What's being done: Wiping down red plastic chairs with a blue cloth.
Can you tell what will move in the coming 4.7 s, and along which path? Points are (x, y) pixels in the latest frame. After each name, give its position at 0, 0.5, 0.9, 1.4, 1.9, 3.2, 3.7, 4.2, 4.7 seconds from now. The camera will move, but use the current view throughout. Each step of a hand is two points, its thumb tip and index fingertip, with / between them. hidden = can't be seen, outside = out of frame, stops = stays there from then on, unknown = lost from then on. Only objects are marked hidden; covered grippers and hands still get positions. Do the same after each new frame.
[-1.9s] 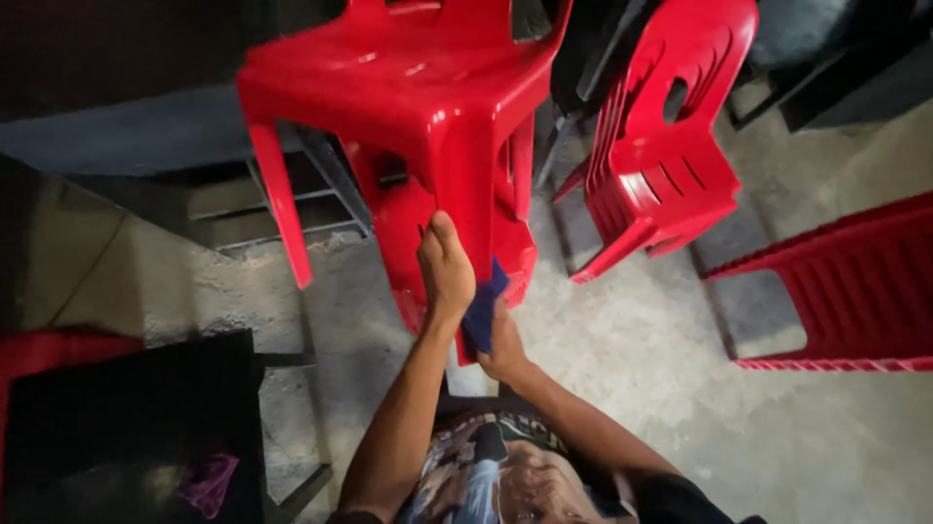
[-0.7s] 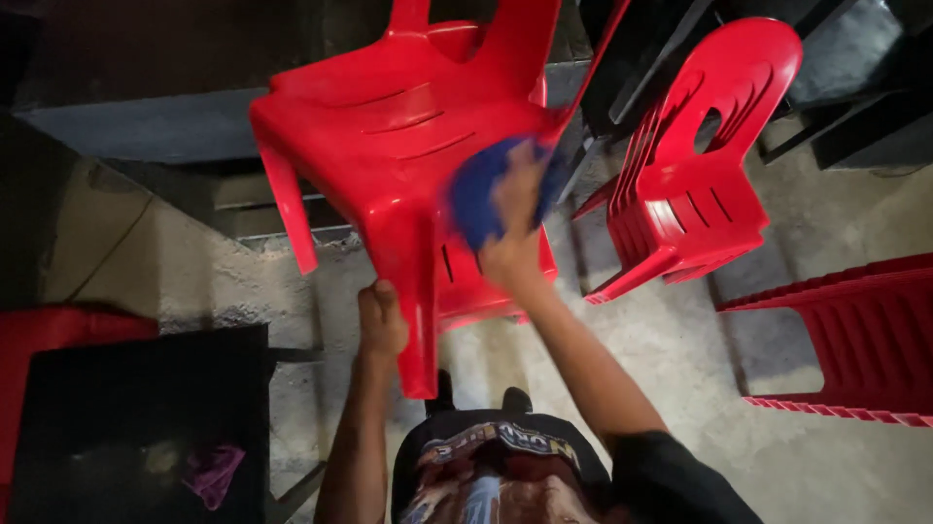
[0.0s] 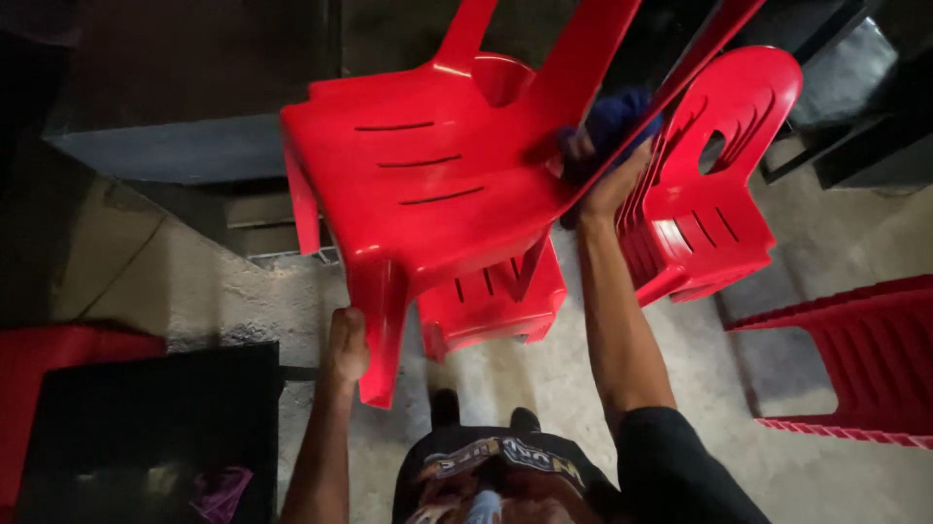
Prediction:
red plastic chair: (452, 160) (477, 185) (514, 201) (537, 134) (518, 82) (486, 90) (459, 90) (438, 65) (474, 112)
blue cloth: (609, 128) (639, 166) (714, 193) (690, 98) (549, 127) outside outside (468, 146) (513, 283)
left hand: (354, 319)/(357, 328) (309, 278)/(345, 295) (334, 292)/(355, 296) (562, 216)/(543, 149) (503, 121)/(491, 136) (447, 100)/(440, 89) (414, 88)/(415, 111) (402, 48)/(392, 66) outside
right hand: (648, 138)/(603, 120) (666, 165)/(644, 141) (731, 216)/(719, 186) (688, 79)/(684, 49) (510, 183)/(512, 137) outside outside (460, 198)/(435, 152) (493, 337)/(489, 290)

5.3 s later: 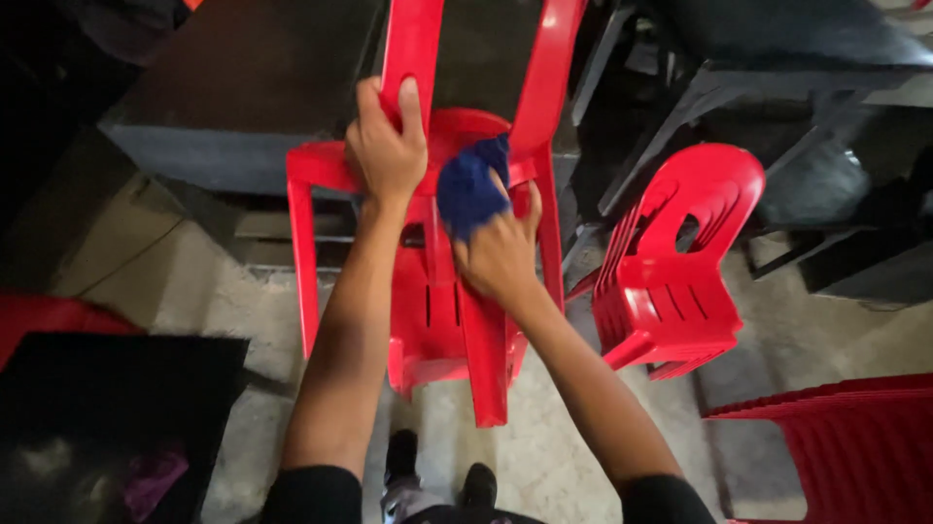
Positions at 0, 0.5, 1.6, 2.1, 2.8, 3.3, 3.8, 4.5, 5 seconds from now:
red plastic chair: (445, 153) (450, 178) hidden hidden (469, 200) (462, 223) (439, 235) (395, 163) (390, 169)
blue cloth: (472, 186) (486, 203) (530, 368) (538, 421) (519, 367) (473, 311) (443, 61) outside outside
left hand: (409, 78)/(391, 81) (426, 89)/(384, 80) unknown
right hand: (450, 233)/(457, 205) (455, 248)/(474, 208) (509, 410)/(516, 370) (536, 431)/(538, 414) (509, 350)/(515, 340) (473, 291)/(479, 287) (433, 132)/(399, 75) outside outside

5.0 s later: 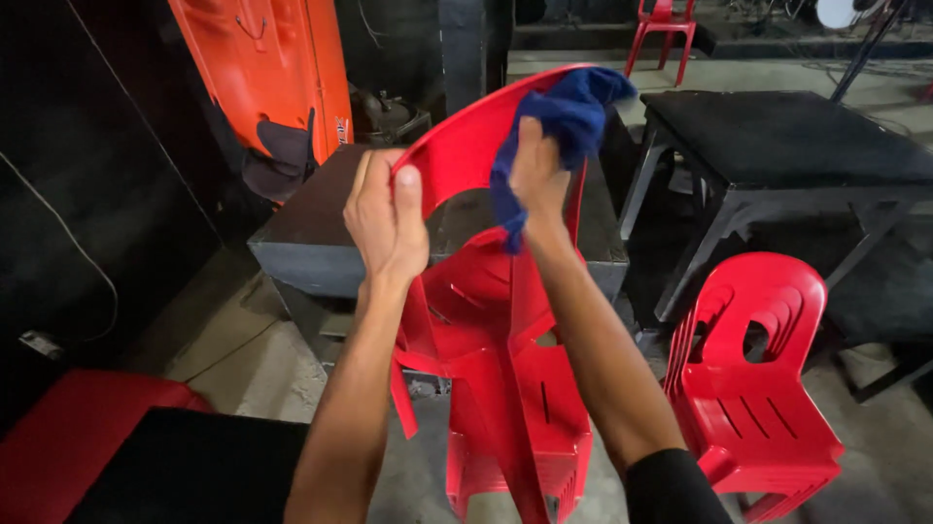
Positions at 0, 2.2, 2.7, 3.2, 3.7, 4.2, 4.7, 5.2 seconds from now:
red plastic chair: (481, 313) (567, 324) (546, 269) (532, 262) (539, 296) (537, 342) (522, 329) (529, 322)
blue cloth: (561, 124) (625, 342) (579, 260) (559, 290) (528, 350) (551, 224) (478, 221) (524, 264)
right hand: (519, 129)/(537, 110) (597, 322)/(602, 330) (554, 286)/(583, 258) (520, 327)/(539, 294) (512, 377)/(519, 349) (516, 276)/(534, 248) (497, 206)/(505, 186) unknown

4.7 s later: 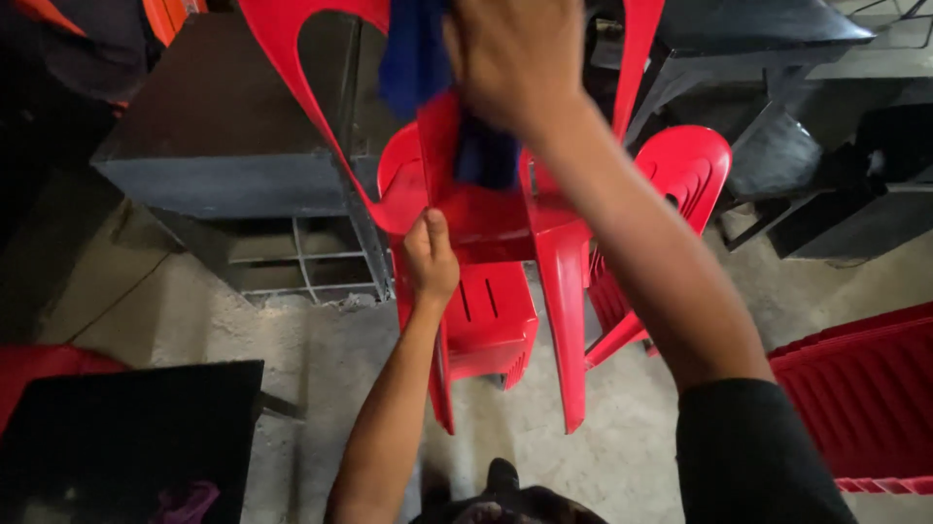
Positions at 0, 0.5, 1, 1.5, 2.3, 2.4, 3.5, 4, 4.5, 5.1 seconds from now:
red plastic chair: (481, 211) (489, 202) (415, 191) (416, 186) (442, 198) (446, 196) (460, 194) (456, 210) (470, 202) (477, 205)
blue cloth: (430, 73) (482, 132) (517, 172) (467, 211) (489, 274) (493, 329) (505, 304) (488, 354) (513, 382) (501, 383)
left hand: (434, 213)/(442, 239) (439, 215)/(444, 238) (351, 202)/(367, 222) (353, 186)/(369, 209) (338, 165)/(356, 179) (326, 163)/(348, 172) (332, 159)/(343, 163) (326, 168)/(338, 170) (343, 161)/(345, 167) (482, 280)/(467, 260)

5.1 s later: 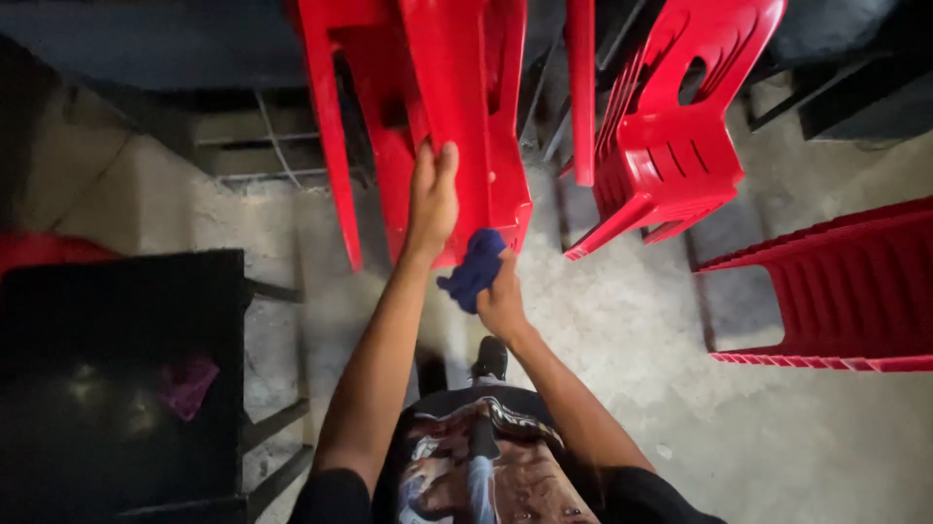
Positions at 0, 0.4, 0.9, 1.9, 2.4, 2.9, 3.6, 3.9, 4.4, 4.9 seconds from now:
red plastic chair: (445, 51) (442, 68) (411, 32) (370, 58) (366, 1) outside (375, 48) (329, 98) (342, 134) (361, 154)
blue cloth: (474, 271) (490, 287) (515, 256) (472, 36) (473, 37) (500, 40) (530, 45) (454, 148) (394, 106) (398, 45)
left hand: (449, 152)/(435, 127) (451, 157)/(436, 138) (436, 167)/(420, 148) (381, 214)/(372, 191) (435, 42)/(434, 55) (481, 47)/(481, 70) (358, 129)/(360, 160) (299, 148)/(265, 161) (352, 229)/(328, 226) (381, 268)/(357, 254)
right hand: (494, 291)/(500, 254) (492, 302)/(506, 267) (533, 236)/(530, 215) (470, 81)/(487, 12) (444, 51)/outside unknown

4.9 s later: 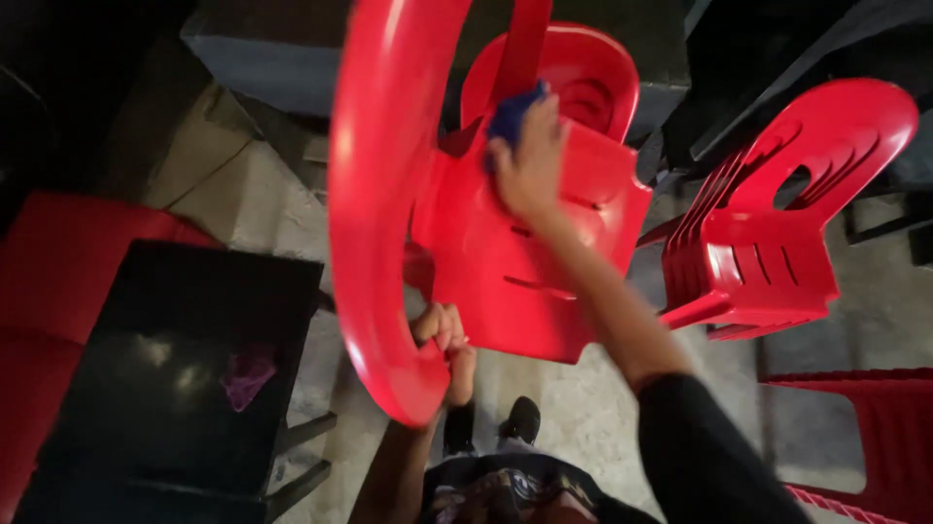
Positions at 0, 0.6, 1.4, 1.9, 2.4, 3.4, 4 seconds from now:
red plastic chair: (466, 233) (492, 201) (473, 189) (492, 216) (609, 303) outside outside
blue cloth: (513, 122) (538, 66) outside (618, 28) outside outside outside
left hand: (464, 343)/(446, 328) (471, 329)/(454, 332) (417, 310)/(426, 287) (427, 341)/(410, 281) unknown
right hand: (492, 154)/(526, 104) (473, 202)/(472, 186) outside (637, 22)/(626, 12) outside unknown

